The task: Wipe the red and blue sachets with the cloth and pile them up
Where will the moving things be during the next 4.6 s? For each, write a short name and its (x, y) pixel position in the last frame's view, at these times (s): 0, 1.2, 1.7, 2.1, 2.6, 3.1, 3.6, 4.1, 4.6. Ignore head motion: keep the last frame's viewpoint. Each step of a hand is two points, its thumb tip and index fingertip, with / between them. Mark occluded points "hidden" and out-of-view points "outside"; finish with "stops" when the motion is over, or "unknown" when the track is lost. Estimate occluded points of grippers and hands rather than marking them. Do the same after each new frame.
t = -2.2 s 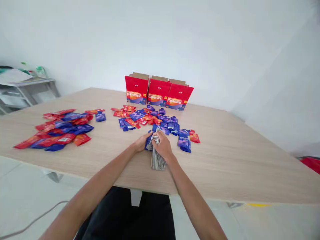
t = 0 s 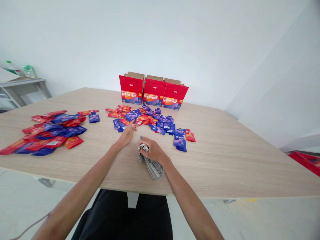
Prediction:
gray striped cloth: (151, 162) (151, 159) (152, 159) (152, 159) (150, 158) (156, 151) (158, 153) (151, 155) (153, 153)
blue sachet: (122, 125) (122, 125) (122, 125) (125, 123) (134, 122) (146, 130) (147, 141) (146, 134) (147, 145)
left hand: (135, 123)/(138, 122) (105, 128)/(107, 126) (126, 130)/(130, 124) (125, 125)/(127, 126) (126, 119)/(124, 124) (136, 129)/(144, 133) (146, 136)/(152, 146) (141, 133)/(148, 138) (150, 140)/(153, 143)
right hand: (142, 149)/(139, 148) (144, 147)/(141, 145) (145, 145)/(143, 144) (145, 145)/(142, 144) (146, 139)/(146, 133) (157, 129)/(155, 132) (157, 131)/(155, 131) (145, 146)/(142, 141) (153, 137)/(152, 135)

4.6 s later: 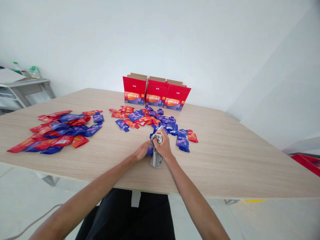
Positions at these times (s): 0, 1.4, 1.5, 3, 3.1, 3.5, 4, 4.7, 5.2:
gray striped cloth: (156, 153) (157, 157) (157, 158) (155, 156) (156, 161) stops
blue sachet: (151, 145) (145, 136) (148, 135) (149, 143) (147, 137) (116, 123) (106, 124) (93, 126) (93, 126)
red sachet: (130, 123) (130, 123) (130, 123) (130, 123) (130, 123) (130, 123) (130, 123) (135, 125) (139, 127)
left hand: (153, 140)/(156, 143) (145, 133)/(146, 131) (147, 134)/(149, 134) (149, 137)/(154, 134) (147, 134)/(150, 130) (118, 125)/(118, 118) unknown
right hand: (156, 137)/(155, 136) (152, 144)/(149, 142) (150, 145)/(147, 143) (152, 140)/(151, 139) (148, 146)/(146, 144) stops

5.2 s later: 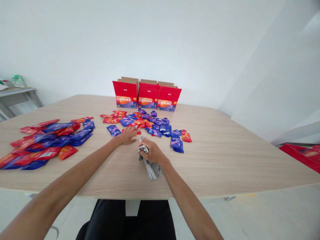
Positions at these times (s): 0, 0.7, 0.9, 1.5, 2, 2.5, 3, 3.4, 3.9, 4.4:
gray striped cloth: (151, 165) (149, 162) (149, 159) (146, 157) (147, 159) (146, 160) (146, 162) (148, 166) stops
red sachet: (131, 132) (142, 137) (141, 153) (142, 147) (141, 146) (139, 144) (139, 141) (139, 139) (138, 139) (92, 127)
left hand: (136, 140)/(139, 132) (139, 133)/(148, 140) (146, 141)/(149, 143) (145, 141)/(148, 143) (143, 138)/(146, 142) (143, 139)/(146, 141) (141, 138)/(143, 140) (139, 137)/(140, 139) (137, 136)/(139, 137) (95, 126)/(93, 123)
right hand: (142, 151)/(139, 150) (143, 148)/(141, 146) (146, 143)/(145, 142) (147, 141)/(146, 141) (144, 144)/(143, 143) (143, 146)/(142, 145) (141, 149)/(137, 147) (139, 152)/(136, 151) stops

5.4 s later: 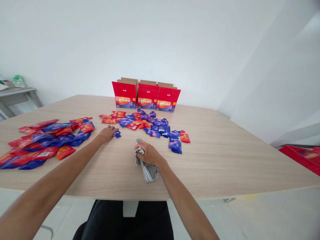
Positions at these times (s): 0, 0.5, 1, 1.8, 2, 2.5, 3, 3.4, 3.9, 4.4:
gray striped cloth: (147, 167) (148, 164) (146, 156) (147, 162) (147, 168) (149, 167) (148, 165) (145, 159) (144, 160) (144, 163)
blue sachet: (115, 132) (126, 136) (142, 143) (139, 145) (137, 141) (135, 140) (137, 142) (139, 143) (136, 144) (134, 142)
left hand: (114, 133)/(119, 130) (127, 139)/(129, 134) (142, 143)/(147, 144) (139, 140)/(144, 144) (136, 138)/(142, 143) (135, 138)/(141, 142) (137, 139)/(141, 143) (139, 140)/(143, 142) (138, 140)/(141, 142) (135, 140)/(137, 143)
right hand: (139, 153)/(135, 152) (139, 151)/(136, 150) (146, 141)/(145, 139) (143, 147)/(141, 146) (138, 154)/(134, 152) (138, 154)/(135, 153) (140, 151)/(137, 150) (143, 144)/(140, 142) (141, 146)/(139, 145) (139, 149)/(136, 148)

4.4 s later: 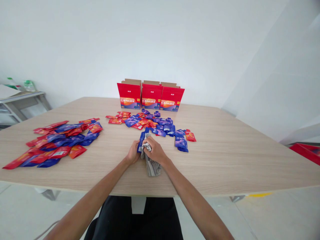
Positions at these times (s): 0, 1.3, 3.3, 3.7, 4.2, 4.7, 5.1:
gray striped cloth: (151, 161) (152, 156) (151, 161) (154, 154) stops
blue sachet: (142, 141) (146, 149) (86, 129) (88, 133) stops
blue sachet: (159, 133) (159, 133) (159, 133) (159, 133) (158, 132) (154, 137) (151, 138)
left hand: (141, 139)/(144, 142) (148, 143)/(150, 143) (86, 127)/(87, 122) (142, 138)/(149, 133) (154, 138)/(156, 137) (147, 140)/(149, 137) (141, 141)/(147, 139)
right hand: (146, 148)/(143, 146) (150, 141)/(148, 140) (143, 148)/(140, 145) (154, 139)/(152, 137) stops

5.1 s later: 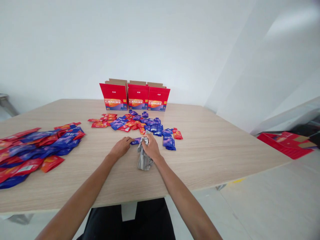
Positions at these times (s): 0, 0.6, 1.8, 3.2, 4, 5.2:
gray striped cloth: (144, 156) (145, 159) (142, 158) (142, 166) (142, 165) (145, 165)
blue sachet: (138, 141) (135, 139) (134, 148) (136, 141) stops
left hand: (129, 144)/(135, 141) (128, 142)/(127, 139) (135, 140)/(141, 141) (135, 140)/(139, 141) (134, 140)/(137, 142) (132, 139)/(136, 140)
right hand: (143, 140)/(141, 138) (142, 144)/(139, 142) (140, 142)/(138, 139) (134, 151)/(131, 150) stops

